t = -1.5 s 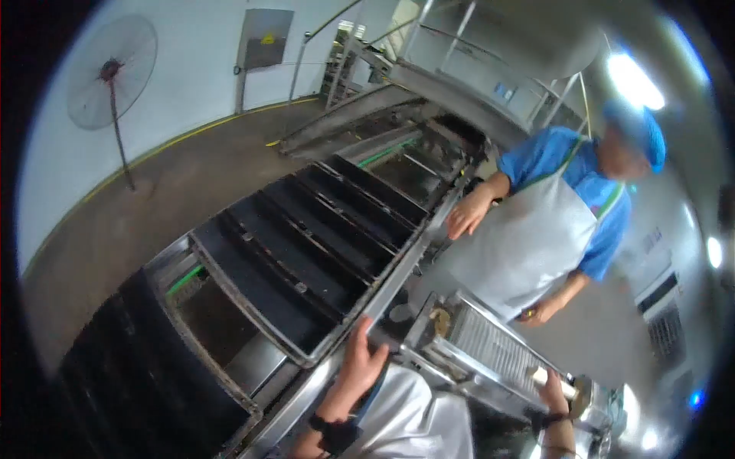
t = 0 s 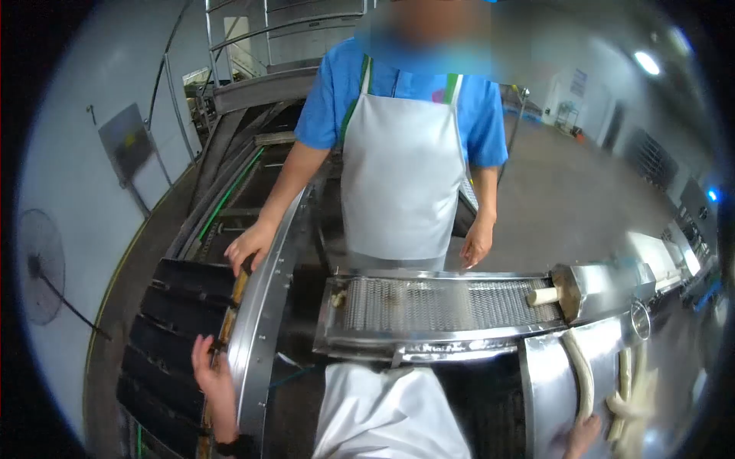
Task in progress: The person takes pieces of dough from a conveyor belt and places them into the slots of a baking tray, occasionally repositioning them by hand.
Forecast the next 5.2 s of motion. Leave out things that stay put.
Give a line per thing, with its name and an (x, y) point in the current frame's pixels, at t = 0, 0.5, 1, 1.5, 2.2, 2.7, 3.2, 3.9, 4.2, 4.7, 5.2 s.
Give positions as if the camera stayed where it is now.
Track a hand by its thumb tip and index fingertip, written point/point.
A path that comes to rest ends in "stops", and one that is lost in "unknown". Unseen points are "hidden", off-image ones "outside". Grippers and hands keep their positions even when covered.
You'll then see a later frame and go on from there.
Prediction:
long white dough log: (582, 376) (577, 371) (576, 372) (578, 380) (575, 366) (574, 372) (551, 374) (216, 214) (198, 248) stops
black slotted baking tray: (281, 122) (281, 122) (281, 122) (281, 122) (281, 122) (281, 122) (281, 122) (281, 122) (281, 122) (216, 231) (212, 235)
black slotted baking tray: (178, 344) (176, 363) (152, 405) (152, 405) (152, 405) (152, 405) hidden hidden hidden hidden hidden
left hand: (221, 360)/(208, 341) (167, 418)/(153, 425) (235, 348)/(218, 326) (259, 295)/(232, 277) unknown
right hand: (583, 417)/(596, 415) (570, 396)/(570, 394) (576, 396)/(566, 395) (563, 420)/(576, 416) (561, 403)/(573, 405) (556, 403)/(568, 406) (542, 389)/(537, 388) (336, 221)/(313, 188) (498, 314)/(505, 300) (547, 327)/(556, 315) (531, 309)/(531, 288)

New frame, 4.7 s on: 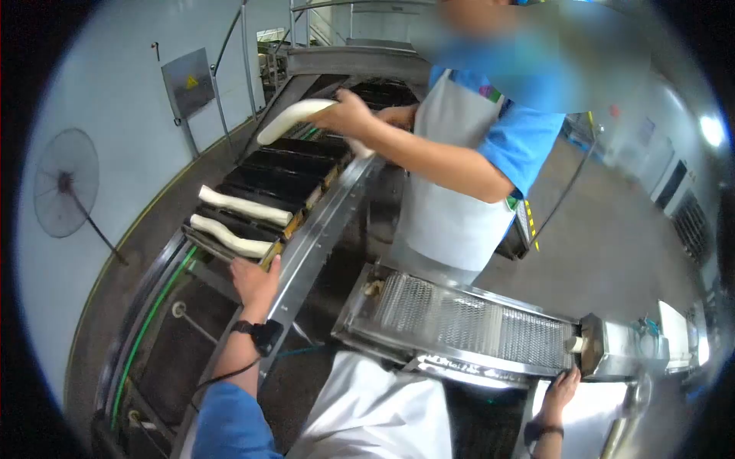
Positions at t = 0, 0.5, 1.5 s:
long white dough log: (577, 344) (574, 345) (445, 208)
black slotted baking tray: (266, 193) (259, 197) (239, 202)
right hand: (564, 375)/(576, 365) (554, 352)/(560, 331) (543, 161)/(523, 137)

